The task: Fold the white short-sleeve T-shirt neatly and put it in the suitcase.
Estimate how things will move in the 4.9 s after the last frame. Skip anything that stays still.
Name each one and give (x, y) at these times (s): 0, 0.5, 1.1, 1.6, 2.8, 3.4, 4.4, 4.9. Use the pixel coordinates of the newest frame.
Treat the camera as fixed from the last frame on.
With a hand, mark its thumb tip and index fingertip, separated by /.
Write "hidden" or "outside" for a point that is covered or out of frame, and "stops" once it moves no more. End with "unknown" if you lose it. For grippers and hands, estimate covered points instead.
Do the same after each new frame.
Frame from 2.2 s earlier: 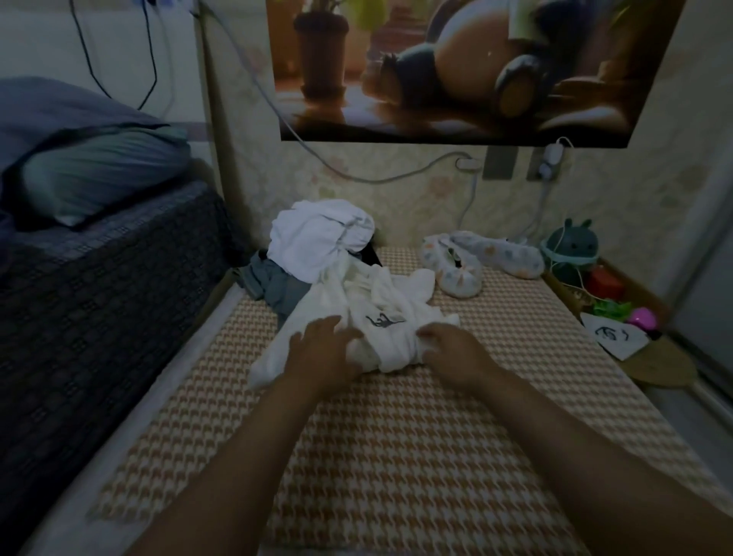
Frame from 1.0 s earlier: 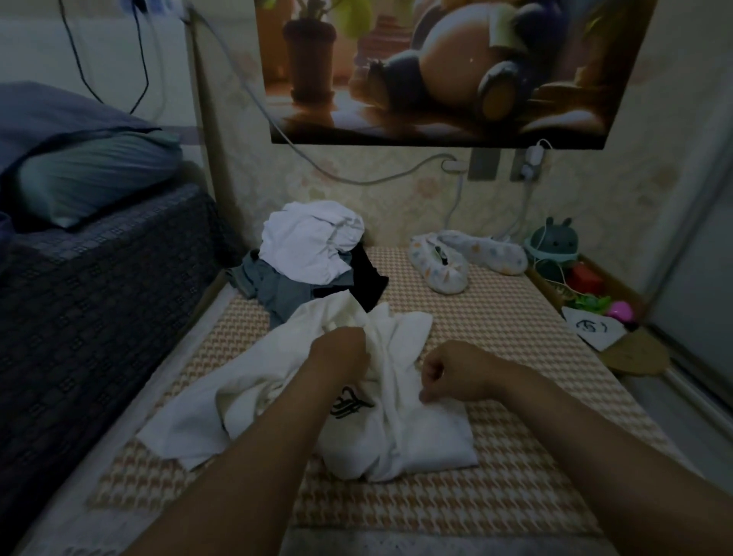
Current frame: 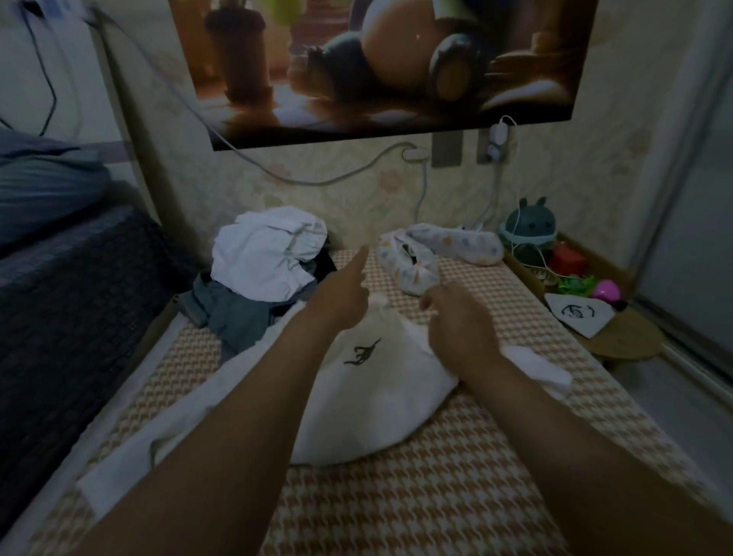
white short-sleeve T-shirt with black logo: (355, 384) (333, 382) (341, 383) (326, 347) (298, 407) (313, 509) (349, 433) (365, 421)
left hand: (367, 290)/(364, 253) (303, 457)/(310, 413) (317, 400)/(318, 394) (259, 355)/(264, 370) (203, 361)/(225, 361) (266, 386)/(286, 367) (263, 306)/(265, 301) (355, 319)/(348, 316)
right hand: (438, 316)/(426, 304) (371, 428)/(363, 399) (368, 368)/(374, 368) (380, 333)/(375, 327) (370, 349)/(363, 364) (367, 386)/(344, 362) (381, 319)/(366, 293) (446, 330)/(451, 326)

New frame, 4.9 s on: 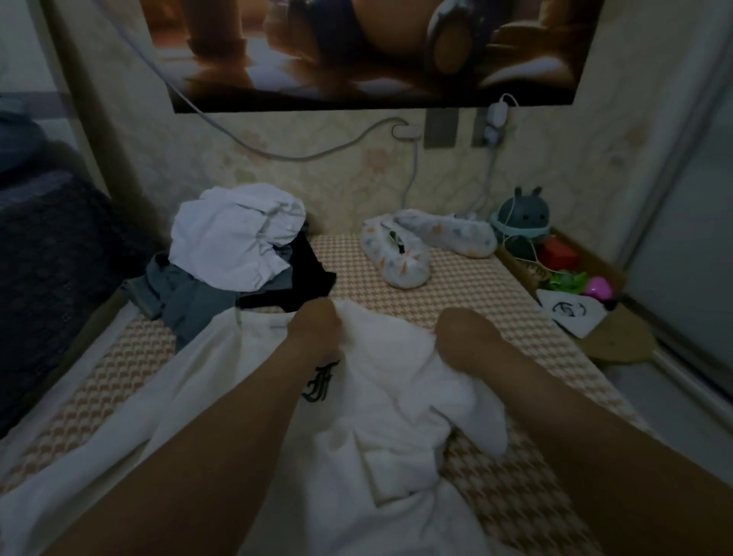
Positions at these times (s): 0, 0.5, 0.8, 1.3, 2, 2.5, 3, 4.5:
white short-sleeve T-shirt with black logo: (344, 430) (377, 416) (346, 413) (303, 447) (282, 435) (300, 431) (305, 490) (298, 555)
left hand: (335, 313)/(327, 310) (371, 302)/(362, 285) (314, 315)/(318, 300) (158, 392)/(140, 420) (181, 390)/(191, 370) (202, 373)/(198, 343) (341, 447)/(331, 416) outside
right hand: (438, 330)/(443, 325) (422, 335)/(412, 309) (394, 332)/(385, 311) (263, 333)/(256, 298) (263, 324)/(263, 304) (262, 333)/(263, 312) (358, 385)/(369, 381) (424, 553)/outside

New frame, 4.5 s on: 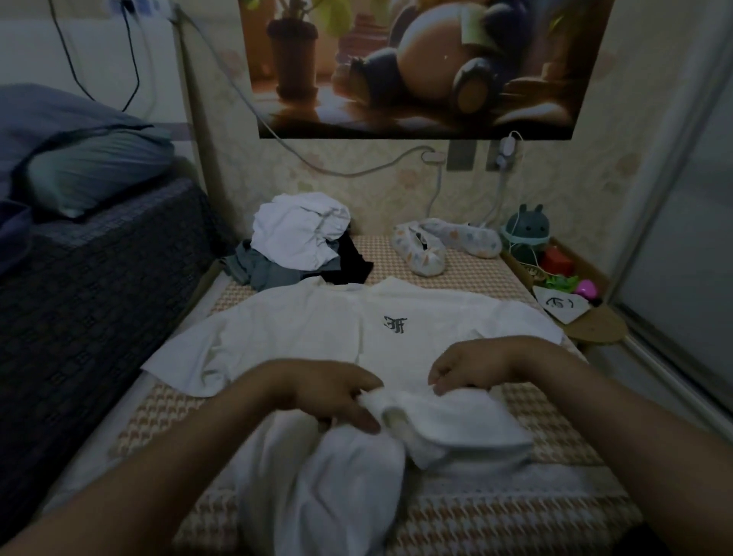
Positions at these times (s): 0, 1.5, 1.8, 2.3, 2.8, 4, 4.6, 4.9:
white short-sleeve T-shirt with black logo: (366, 373) (335, 350) (332, 345) (349, 340) (361, 340) (355, 332) (355, 337) (353, 339)
left hand: (375, 429)/(379, 420) (305, 349)/(302, 342) (329, 432)/(338, 399) (246, 279)/(237, 268) (273, 309)/(253, 303) (385, 364)/(380, 348) (422, 338)/(430, 341) (467, 308)/(442, 306)
right hand: (430, 387)/(428, 394) (358, 336)/(370, 349) (356, 338)/(353, 317) (416, 283)/(416, 282) (358, 316)/(357, 310) (447, 337)/(466, 342) (471, 345)/(478, 354) (476, 340)/(464, 322)

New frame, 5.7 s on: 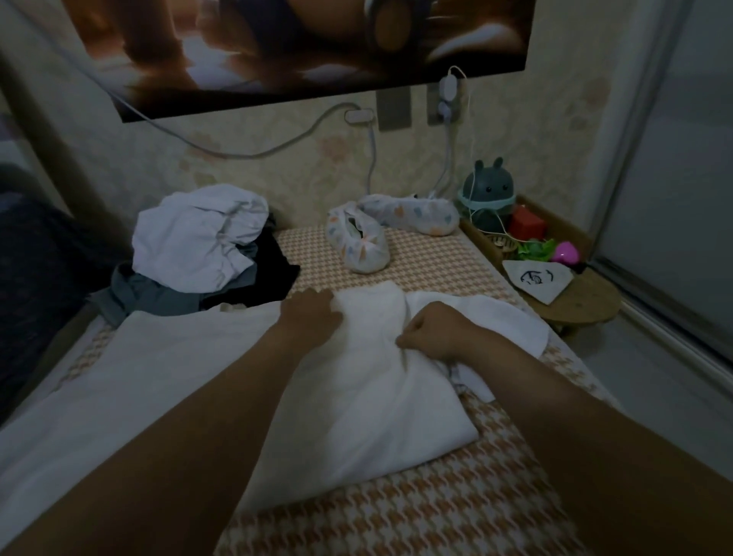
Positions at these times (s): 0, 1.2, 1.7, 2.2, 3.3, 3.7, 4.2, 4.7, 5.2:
white short-sleeve T-shirt with black logo: (292, 395) (276, 389) (261, 387) (262, 394) (222, 428) (144, 498) (81, 537) (189, 458) (203, 435)
left hand: (333, 312)/(326, 303) (254, 329)/(249, 312) (209, 315)/(219, 315) (278, 350)/(281, 323) (270, 476)/(309, 418) (127, 460)/(168, 429) outside (111, 405)/(143, 370) (112, 331)/(128, 333)
right hand: (393, 340)/(417, 350) (346, 306)/(345, 296) (338, 308)/(325, 284) (372, 319)/(380, 298) (410, 414)/(401, 380) (256, 485)/(248, 413) (123, 535)/(119, 469) (245, 349)/(239, 341) (277, 307)/(279, 308)

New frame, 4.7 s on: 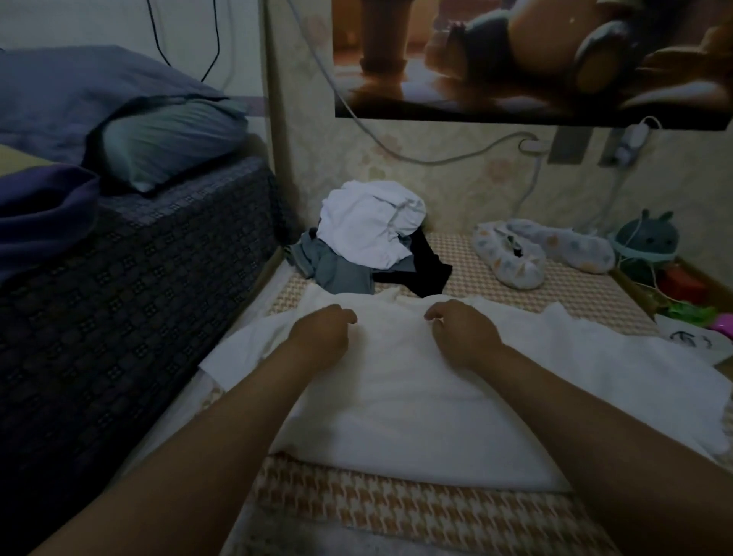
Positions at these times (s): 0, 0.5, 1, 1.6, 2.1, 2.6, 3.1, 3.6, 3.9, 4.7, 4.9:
white short-sleeve T-shirt with black logo: (441, 384) (425, 374) (450, 382) (450, 382) (450, 382) (446, 382) (516, 381) (452, 377) (459, 378) (446, 381) (449, 382)
left hand: (334, 332)/(352, 313) (327, 277)/(334, 282) (374, 331)/(374, 307) (326, 427)/(325, 357) (470, 388)/(461, 347) (654, 409)/(632, 363) (634, 319)/(648, 301) (523, 346)/(518, 328) (579, 367)/(581, 349) (551, 379)/(554, 380) (551, 385)/(543, 386)
right hand: (438, 321)/(428, 313) (452, 295)/(451, 296) (445, 333)/(441, 312) (322, 418)/(334, 358) (506, 353)/(509, 324) (670, 366)/(684, 343) (667, 335)/(677, 333) (594, 387)/(593, 369) (610, 390)/(608, 370) (633, 405)/(636, 402) (647, 447)/(651, 448)

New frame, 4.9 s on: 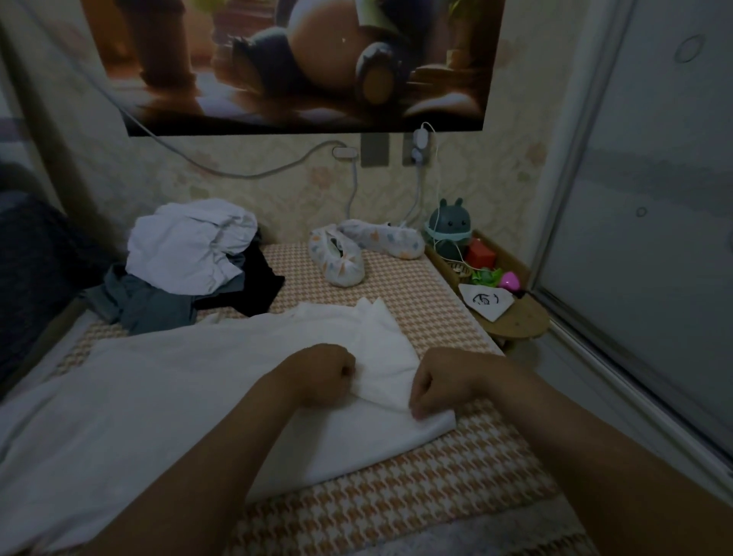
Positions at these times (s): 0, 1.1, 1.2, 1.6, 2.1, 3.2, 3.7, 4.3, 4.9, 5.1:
white short-sleeve T-shirt with black logo: (229, 407) (236, 407) (214, 414) (185, 428) (197, 428) (149, 417) (167, 434) (142, 432) (132, 444) (155, 437)
left hand: (348, 376)/(344, 378) (288, 310)/(299, 315) (249, 320)/(263, 324) (210, 367)/(225, 356) (218, 349)/(229, 328) (225, 525)/(226, 401) outside outside outside outside
right hand: (407, 411)/(413, 410) (326, 362)/(331, 342) (274, 383)/(281, 352) (239, 388)/(243, 360) (251, 337)/(247, 314) (190, 435)/(201, 384) (61, 412)/(54, 390) outside (25, 363)/(14, 368) (89, 352)/(89, 360)

